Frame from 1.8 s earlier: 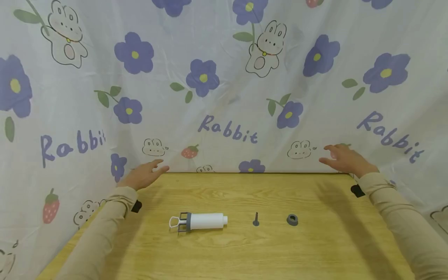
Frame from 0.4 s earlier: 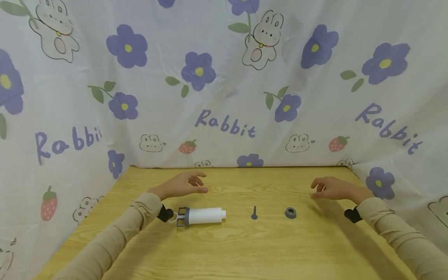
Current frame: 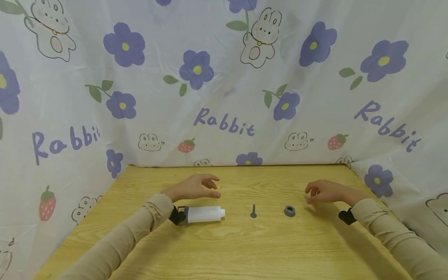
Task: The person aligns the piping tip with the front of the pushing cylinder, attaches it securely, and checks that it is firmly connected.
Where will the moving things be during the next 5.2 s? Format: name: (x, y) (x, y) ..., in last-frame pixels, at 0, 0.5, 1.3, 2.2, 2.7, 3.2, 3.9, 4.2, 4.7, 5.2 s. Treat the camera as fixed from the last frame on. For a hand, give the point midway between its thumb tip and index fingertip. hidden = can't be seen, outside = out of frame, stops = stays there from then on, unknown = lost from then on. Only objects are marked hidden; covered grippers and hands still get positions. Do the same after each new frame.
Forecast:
narrow gray piping tip: (254, 212) (254, 212) (254, 212) (255, 212) (253, 204) (253, 193) (257, 193) (261, 193) (268, 191) hidden
gray coupler ring: (290, 211) (290, 211) (290, 211) (288, 210) (285, 205) (282, 192) (270, 192) (266, 193) stops
left hand: (214, 186) (231, 194) (247, 208) (249, 214) (247, 205) (243, 197) (243, 192) (247, 193) (257, 194) (255, 190)
right hand: (297, 196) (293, 199) (284, 204) (280, 209) (278, 203) (273, 192) (262, 193) (258, 193) stops

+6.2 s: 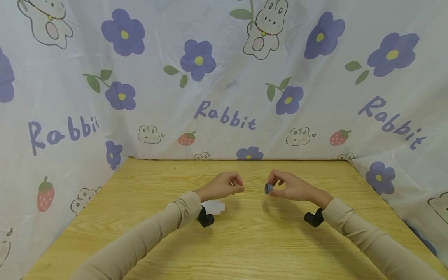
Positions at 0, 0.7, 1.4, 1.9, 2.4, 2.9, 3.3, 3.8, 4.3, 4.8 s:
white piping cylinder with gray plunger handle: (208, 208) (208, 208) (197, 211) (201, 208) (215, 197) (224, 194) (229, 195) (230, 193) stops
gray coupler ring: (269, 188) (268, 189) (268, 191) (268, 192) (264, 194) (255, 195) (256, 195) (259, 194) stops
left hand: (237, 187) (203, 193) (186, 205) (191, 204) (203, 194) (212, 191) (217, 192) stops
right hand: (261, 188) (261, 189) (261, 191) (261, 192) (257, 194) (248, 195) (248, 195) (250, 191) stops

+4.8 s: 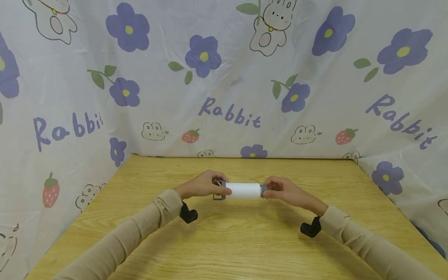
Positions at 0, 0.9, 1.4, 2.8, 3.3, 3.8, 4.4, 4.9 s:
narrow gray piping tip: hidden hidden hidden hidden (275, 193) (275, 188) (275, 185) (275, 183)

